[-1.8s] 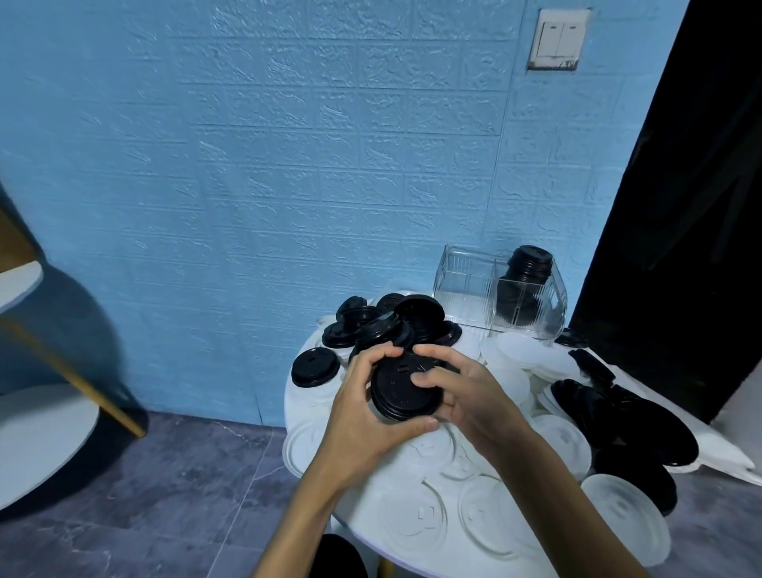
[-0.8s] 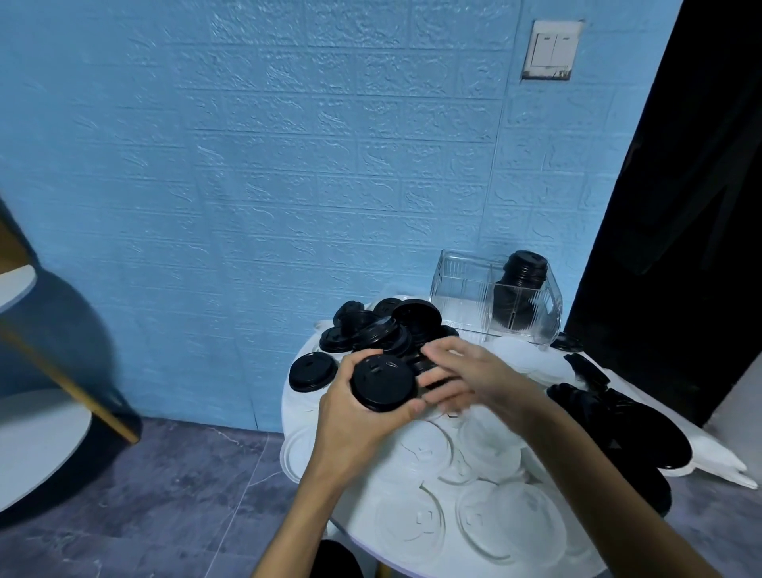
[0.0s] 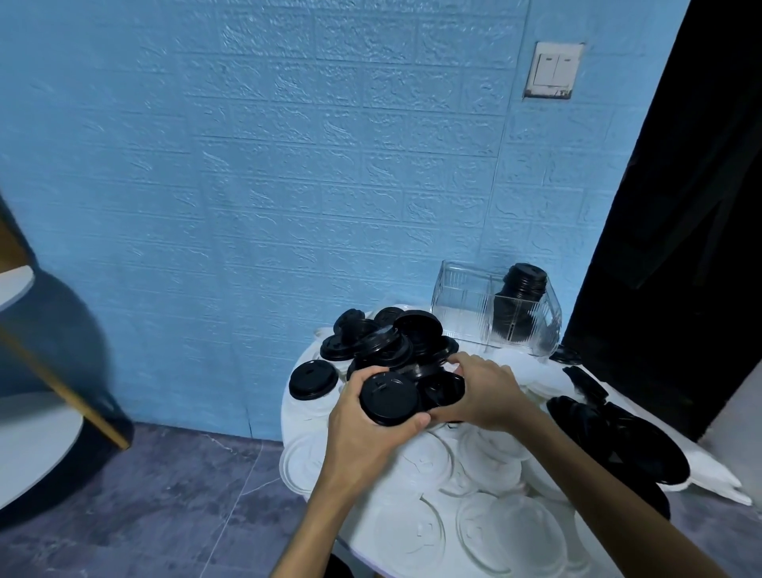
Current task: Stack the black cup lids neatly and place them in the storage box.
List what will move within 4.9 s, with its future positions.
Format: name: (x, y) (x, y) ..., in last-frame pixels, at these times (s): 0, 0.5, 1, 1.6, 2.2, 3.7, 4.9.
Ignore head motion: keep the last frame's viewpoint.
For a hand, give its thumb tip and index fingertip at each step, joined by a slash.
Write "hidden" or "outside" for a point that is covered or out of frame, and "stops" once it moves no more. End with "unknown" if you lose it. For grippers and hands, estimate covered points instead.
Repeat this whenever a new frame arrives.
stack of black cup lids: (391, 399) (395, 401) (400, 401) (378, 396) (389, 397) (365, 396) (372, 392)
black cup lid: (439, 386) (423, 377) (402, 392) hidden hidden hidden hidden
black cup lid: hidden hidden hidden (428, 380) (398, 375) hidden hidden
black cup lid: (377, 342) (377, 342) (377, 342) (377, 342) (377, 342) (383, 331) (373, 380)
left hand: (429, 423)/(392, 373) (446, 425)/(395, 350) (437, 426)/(400, 372) (412, 422)/(374, 371) (425, 420)/(381, 348) (406, 418)/(364, 365) (409, 415)/(365, 355)
right hand: (423, 411)/(447, 360) (406, 409)/(415, 357) (400, 431)/(402, 355) (418, 395)/(423, 374) (411, 403)/(407, 372) (363, 340)/(383, 313) (373, 415)/(372, 362)

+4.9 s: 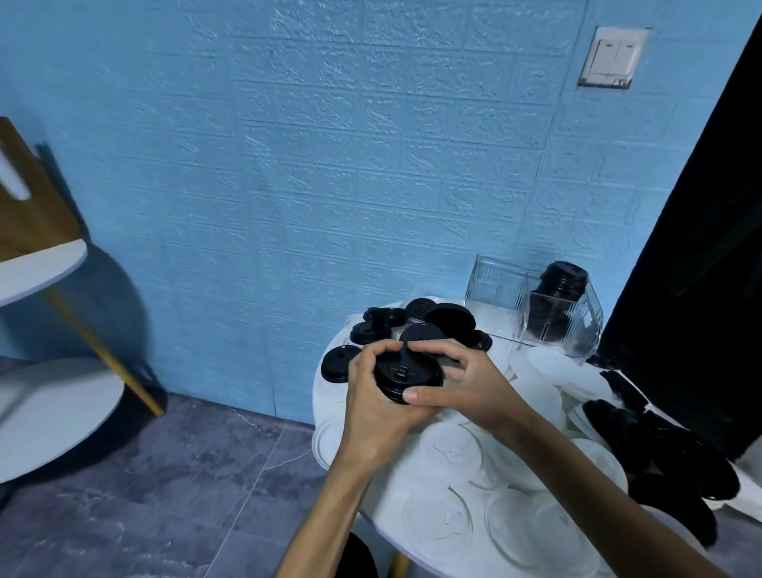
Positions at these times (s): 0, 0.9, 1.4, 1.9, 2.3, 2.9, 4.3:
stack of black cup lids: (407, 379) (395, 372) (398, 371) (396, 378) (365, 376) (369, 376) (312, 370)
black cup lid: (421, 334) (423, 337) (427, 334) (397, 368) hidden hidden hidden
black cup lid: hidden hidden hidden hidden (403, 360) (422, 335) hidden
left hand: (444, 405)/(402, 342) (435, 398)/(393, 357) (440, 399)/(395, 340) (425, 403)/(396, 343) (405, 393)/(368, 357) (409, 395)/(371, 359) (348, 381)/(311, 347)
right hand: (408, 402)/(408, 350) (409, 357)/(416, 313) (418, 356)/(421, 318) (393, 401)/(394, 347) (410, 346)/(415, 321) (409, 356)/(413, 318) (337, 362)/(343, 330)

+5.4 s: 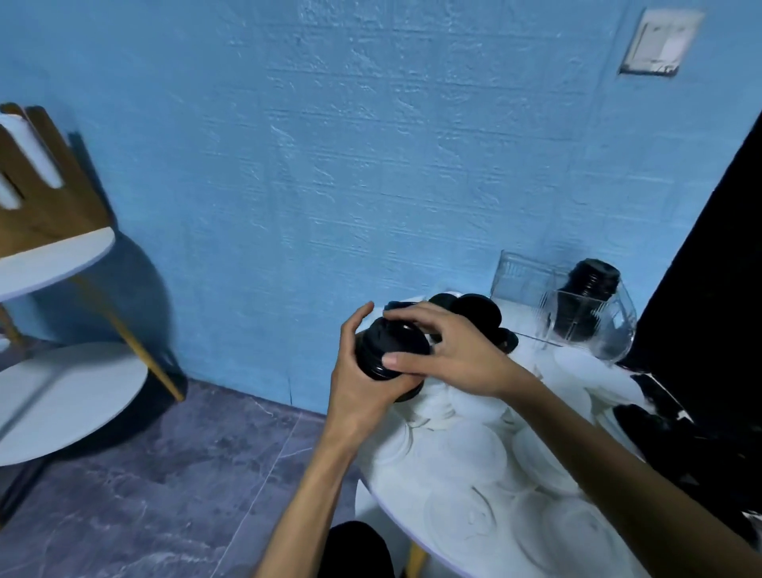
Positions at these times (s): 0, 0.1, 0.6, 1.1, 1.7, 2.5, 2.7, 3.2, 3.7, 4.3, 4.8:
stack of black cup lids: (391, 359) (401, 359) (429, 365) (431, 364) (439, 366) (450, 363) (443, 357) (441, 355) (461, 361) (446, 363) (427, 359)
black cup lid: (504, 341) (504, 341) (499, 340) (495, 339) (514, 326) hidden hidden hidden hidden hidden hidden
black cup lid: (476, 312) (476, 312) (476, 312) (476, 312) (476, 312) (484, 319) (478, 320) (481, 306) (467, 341) (446, 351) hidden
left hand: (421, 375)/(377, 307) (431, 379)/(395, 314) (465, 380)/(433, 340) (466, 380)/(435, 339) (475, 381)/(444, 333) (491, 380)/(454, 337) (479, 375)/(446, 331) (476, 372)/(445, 330) (499, 377)/(454, 307) (486, 391)/(446, 339) (458, 380)/(424, 331)
right hand: (384, 360)/(383, 317) (396, 365)/(393, 320) (448, 333)/(447, 310) (475, 353)/(489, 322) (498, 335)/(507, 313) (465, 332)/(468, 305) (476, 311)/(482, 286) (493, 302)/(489, 295) (492, 351)/(469, 329) (481, 348)/(459, 335) (447, 359)/(448, 326)

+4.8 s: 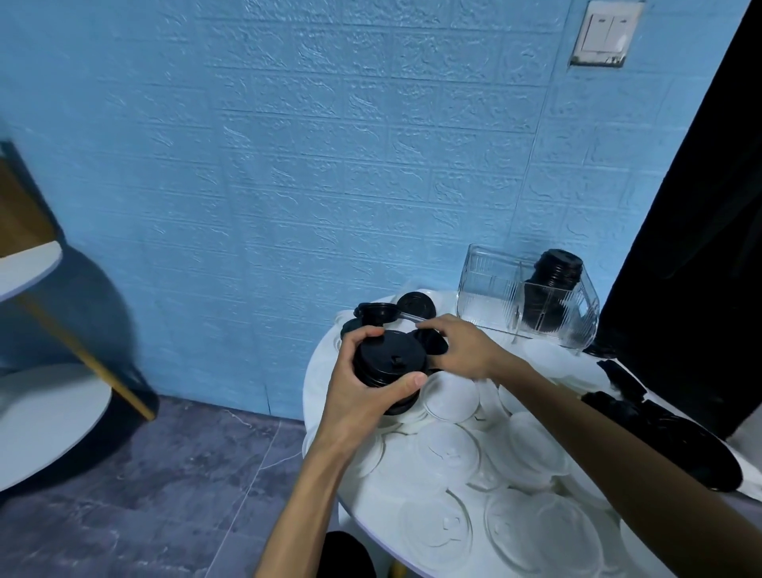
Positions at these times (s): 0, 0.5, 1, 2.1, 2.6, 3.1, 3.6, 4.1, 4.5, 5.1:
stack of black cup lids: (391, 364) (393, 361) (393, 361) (376, 349) (388, 349) (401, 346) (427, 326) (449, 220) (467, 162) (490, 203)
black cup lid: (430, 342) (421, 314) (395, 347) hidden hidden hidden hidden hidden hidden hidden
black cup lid: hidden (434, 352) hidden (425, 341) (396, 328) (404, 332) hidden hidden hidden hidden
left hand: (423, 384)/(386, 335) (423, 378)/(388, 329) (431, 386)/(379, 323) (410, 366)/(374, 317) (425, 368)/(385, 314) (433, 371)/(385, 301) (462, 350)/(423, 286) (475, 202)/(448, 197) (479, 160)/(463, 151) (495, 207)/(472, 209)
right hand: (415, 361)/(416, 326) (407, 322)/(408, 290) (385, 372)/(378, 321) (407, 355)/(415, 324) (380, 349)/(382, 308) (387, 367)/(382, 308) (433, 301)/(420, 294) (457, 220)/(446, 211) (486, 139)/(482, 156) (501, 175)/(507, 197)

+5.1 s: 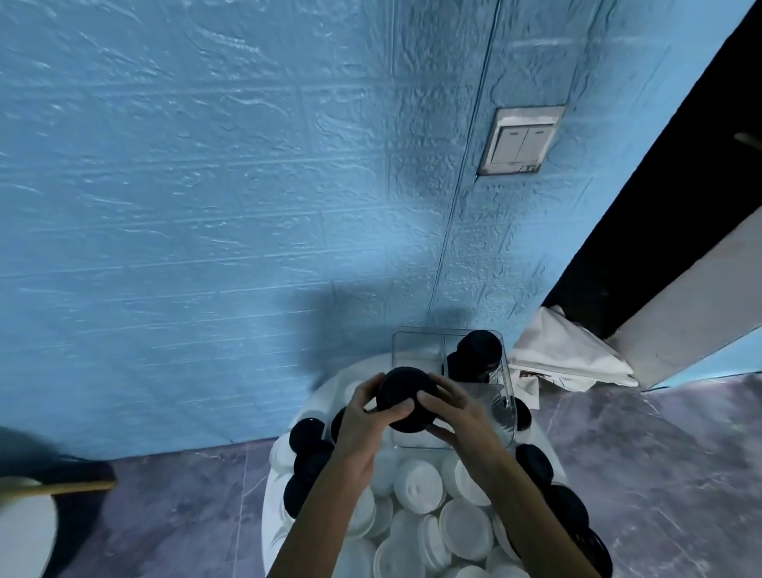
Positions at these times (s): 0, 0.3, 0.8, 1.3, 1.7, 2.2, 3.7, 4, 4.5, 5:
stack of black cup lids: (407, 398) (418, 359) (421, 350) (418, 350) (423, 355) (417, 355) (413, 359) (412, 361) (413, 356) (410, 366)
left hand: (413, 407)/(389, 377) (415, 358)/(414, 342) (417, 341)/(414, 328) (415, 346)/(412, 329) (412, 345)/(411, 334) (413, 345)/(401, 342) (415, 356)/(390, 339) (408, 362)/(398, 350) (417, 341)/(403, 341) (415, 317)/(407, 302)
right hand: (415, 395)/(423, 374) (426, 348)/(424, 337) (430, 336)/(430, 334) (423, 340)/(421, 344) (432, 347)/(420, 352) (422, 343)/(429, 345) (421, 356)/(421, 358) (419, 353)/(416, 358) (424, 347)/(423, 345) (431, 321)/(434, 309)

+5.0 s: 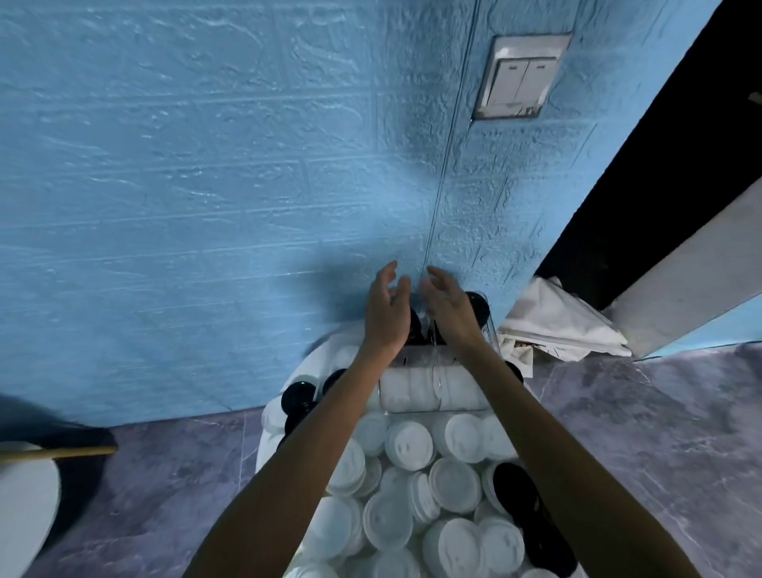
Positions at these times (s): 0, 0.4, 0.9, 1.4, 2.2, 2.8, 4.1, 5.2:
black cup lid: hidden hidden hidden hidden (534, 543) (533, 507) (523, 553) (511, 563)
black cup lid: hidden hidden hidden hidden (582, 544) (563, 525) (530, 560) (514, 567)
left hand: (406, 275)/(398, 261) (389, 285)/(381, 261) (383, 410)/(372, 364) outside (536, 550)/(537, 510) (531, 521)/(546, 483) outside/(538, 546) outside/(517, 545)
right hand: (422, 280)/(426, 269) (436, 298)/(430, 273) (437, 429)/(423, 387) outside (572, 548)/(581, 518) (543, 550)/(566, 487) (556, 529)/(504, 516) (605, 549)/(590, 546)

